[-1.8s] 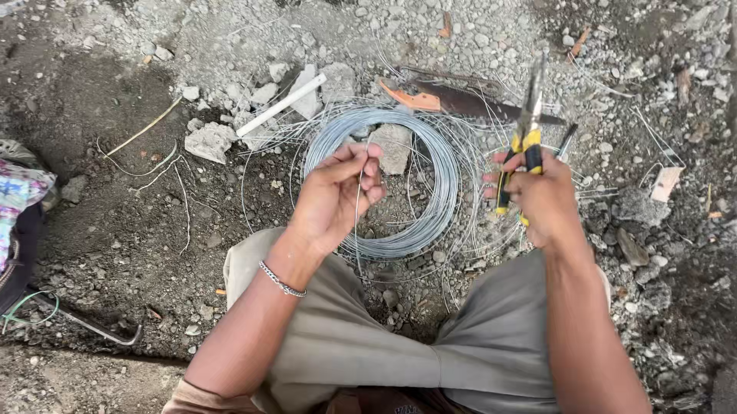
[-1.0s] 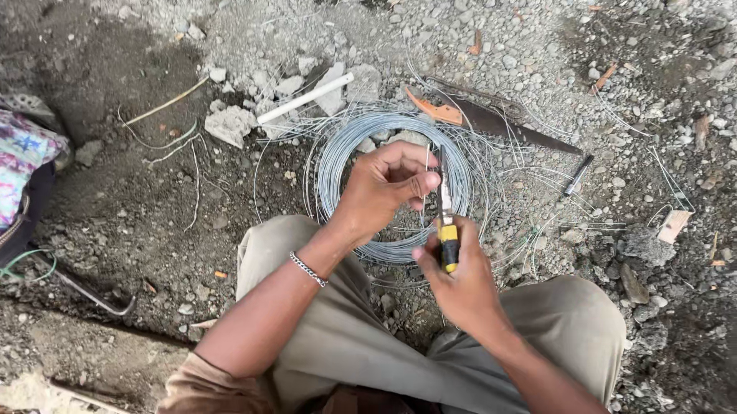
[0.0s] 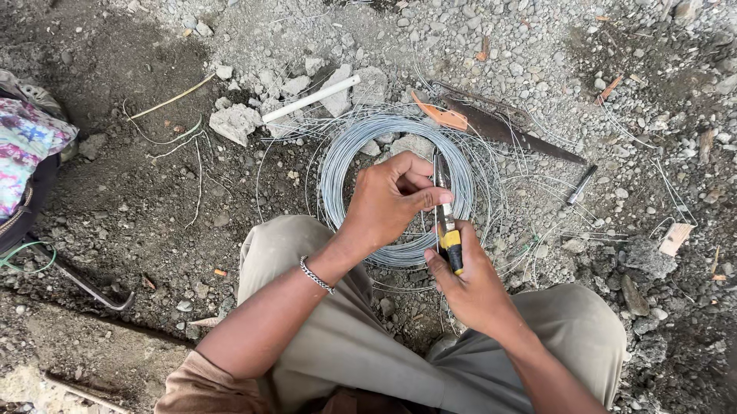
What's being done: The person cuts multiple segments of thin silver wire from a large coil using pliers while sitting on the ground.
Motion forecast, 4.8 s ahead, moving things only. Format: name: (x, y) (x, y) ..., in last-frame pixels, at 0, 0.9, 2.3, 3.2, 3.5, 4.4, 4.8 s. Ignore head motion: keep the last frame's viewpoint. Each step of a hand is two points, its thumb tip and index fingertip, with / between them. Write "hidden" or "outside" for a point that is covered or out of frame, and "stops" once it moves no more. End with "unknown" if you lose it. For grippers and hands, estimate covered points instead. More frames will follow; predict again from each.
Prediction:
yellow and black long-nose pliers: (449, 233) (566, 184) (458, 226) (530, 195) (501, 199) (462, 215) (462, 213)
thin silver wire strand: (435, 195) (506, 267) (345, 185) (440, 167) (436, 164) (441, 178) (444, 191)
left hand: (447, 196)/(430, 181) (486, 273)/(499, 284) (298, 90)/(305, 137) (439, 183)/(448, 182) (429, 163)/(456, 174) (436, 187)/(441, 192) (444, 196)/(445, 202)
right hand: (427, 254)/(439, 239) (553, 191)/(541, 177) (438, 259)/(437, 232) (500, 222)/(528, 184) (494, 239)/(498, 182) (463, 260)/(448, 235) (463, 261)/(453, 241)

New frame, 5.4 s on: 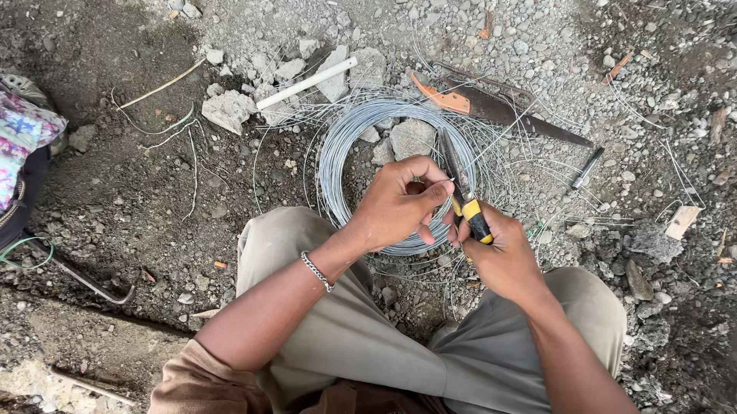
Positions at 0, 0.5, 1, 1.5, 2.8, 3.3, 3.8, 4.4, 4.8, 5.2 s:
yellow and black long-nose pliers: (468, 205) (464, 204) (464, 201) (476, 198) (480, 197) (468, 216) (499, 191) (479, 203) (480, 202) (476, 208)
thin silver wire strand: (450, 181) (451, 180) (454, 177) (446, 164) hidden (497, 157) (468, 177) (468, 188) (469, 188) (471, 197)
left hand: (450, 186)/(446, 196) (451, 188)/(444, 194) (451, 186)/(445, 190) (440, 175)/(438, 177) (420, 12)/outside (515, 193)/(528, 193) (461, 200)/(466, 183) (461, 214)/(463, 197) (460, 218)/(464, 200) (465, 225)/(463, 212)
right hand: (463, 242)/(458, 236) (465, 228)/(466, 202) (454, 229)/(461, 214) (469, 234)/(461, 217) (479, 233)/(476, 234) (468, 265)/(468, 254) (455, 228)/(493, 176) (452, 231)/(475, 189) stops

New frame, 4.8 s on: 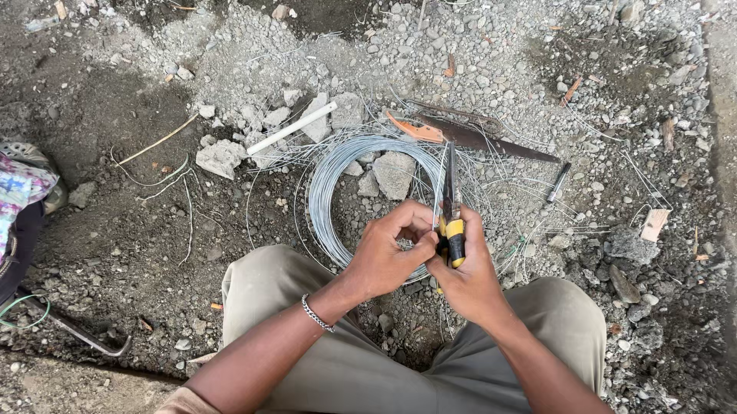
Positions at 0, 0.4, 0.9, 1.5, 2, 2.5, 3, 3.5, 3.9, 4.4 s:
yellow and black long-nose pliers: (451, 224) (448, 230) (512, 199) (534, 200) (404, 250) (448, 218) (518, 198) (427, 229) stops
thin silver wire strand: (436, 212) (438, 219) (476, 275) (463, 239) (326, 193) (318, 206) (413, 207) (394, 192) (393, 192) (407, 207)
left hand: (432, 240)/(433, 223) (436, 246)/(433, 235) (460, 275)/(470, 291) (446, 249)/(449, 257) (308, 132)/(317, 143) (258, 120)/(266, 156) (418, 215)/(418, 220) (391, 198)/(397, 199) (392, 199)/(392, 204) (405, 220)/(402, 229)
right hand: (430, 255)/(444, 212) (431, 254)/(448, 214) (490, 220)/(495, 179) (512, 199)/(514, 181) (389, 281)/(391, 240) (421, 248)/(435, 218) (478, 214)/(508, 178) (426, 273)/(421, 257) (429, 271)/(419, 251) (428, 273)/(424, 261)

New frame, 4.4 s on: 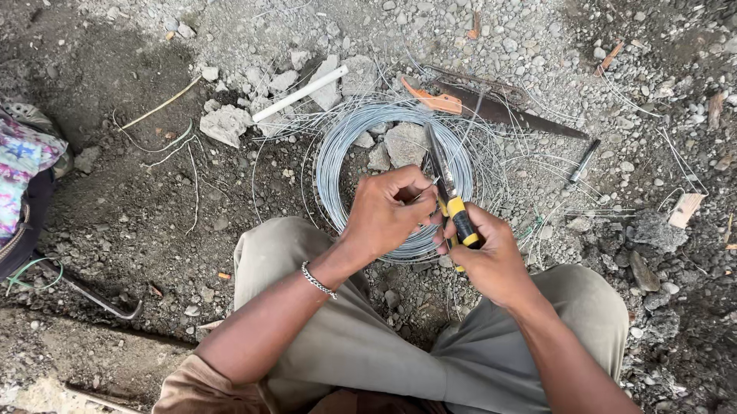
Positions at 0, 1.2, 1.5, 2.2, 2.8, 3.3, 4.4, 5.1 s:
yellow and black long-nose pliers: (451, 204) (445, 206) (443, 198) (450, 200) (470, 196) (464, 199) (464, 198) (471, 206)
thin silver wire strand: (435, 181) (433, 187) (426, 179) (445, 145) (442, 154) hidden hidden hidden
left hand: (432, 194)/(428, 203) (433, 197)/(426, 196) (428, 189)/(426, 188) (417, 174)/(422, 176) (438, 160)/(438, 164) (411, 155)/(409, 155) (419, 158)/(422, 154) (405, 65)/(379, 10)
right hand: (451, 250)/(448, 238) (434, 235)/(432, 236) (439, 234)/(443, 206) (452, 231)/(455, 213) (462, 239)/(457, 219) (475, 236)/(473, 221) (472, 228)/(475, 209) (463, 245)/(456, 223)

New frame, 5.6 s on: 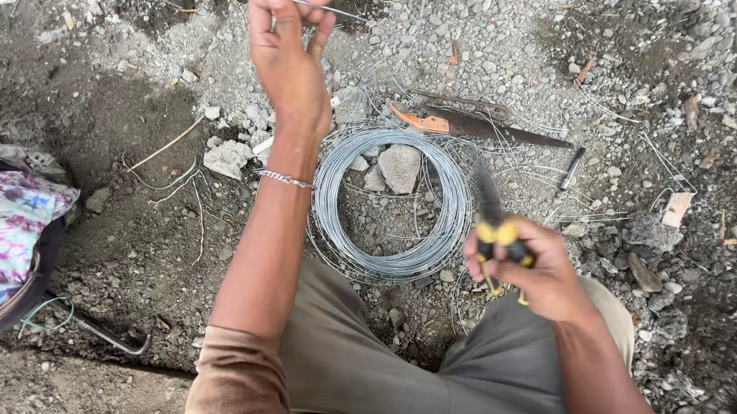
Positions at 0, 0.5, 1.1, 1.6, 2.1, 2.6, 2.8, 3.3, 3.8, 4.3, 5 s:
yellow and black long-nose pliers: (496, 231) (465, 205) (491, 211) (459, 228) (467, 225) (546, 139) (540, 134) (504, 179) (468, 205) (494, 190) (454, 215)
thin silver wire strand: (322, 8) (432, 184) (430, 188) (439, 199) (450, 197) (496, 237) (491, 234) (401, 135) (337, 182) (436, 224) (396, 173)
left hand: (296, 3)/(308, 14) (438, 189)/(447, 167) (441, 207)/(429, 138) (443, 220)/(431, 154) (458, 223)/(438, 151) (479, 251)/(496, 261) (478, 245)/(489, 258) (378, 149)/(389, 155) (273, 108)/(281, 141) (434, 235)/(431, 231) (396, 183)/(400, 188)
right hand: (488, 265)/(478, 246) (434, 239)/(450, 196) (445, 240)/(471, 200) (438, 247)/(452, 222) (446, 244)/(455, 224) (520, 164)/(515, 124) (518, 157)/(508, 121) (479, 188)/(482, 173) (442, 226)/(447, 194) (468, 206)/(480, 176) (447, 251)/(446, 244)

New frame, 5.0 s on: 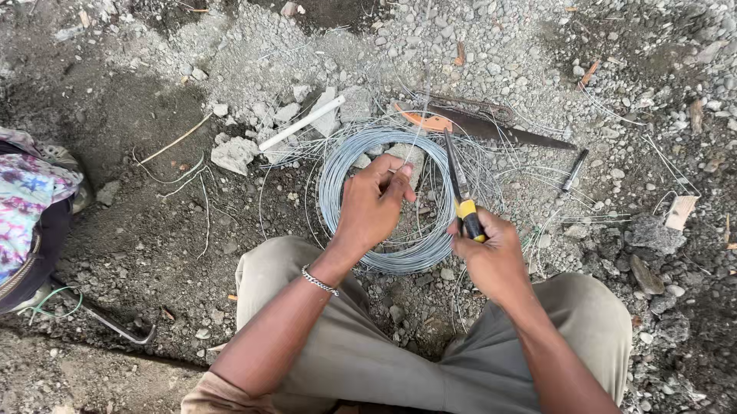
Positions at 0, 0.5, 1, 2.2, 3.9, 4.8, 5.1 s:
yellow and black long-nose pliers: (464, 206) (445, 213) (452, 222) (445, 208) (570, 174) (454, 225) (451, 225)
thin silver wire strand: (407, 163) (432, 189) (440, 200) (431, 157) hidden (437, 207) (434, 206)
left hand: (407, 174)/(410, 179) (424, 197)/(428, 201) (434, 207)/(437, 209) (409, 182)/(419, 185) outside (436, 223)/(441, 213) (432, 220)/(439, 211)
right hand: (456, 242)/(455, 235) (445, 251)/(442, 239) (444, 252)/(440, 242) (455, 237)/(450, 226) (532, 200)/(545, 186) (427, 247)/(440, 226) (426, 249)/(438, 220)

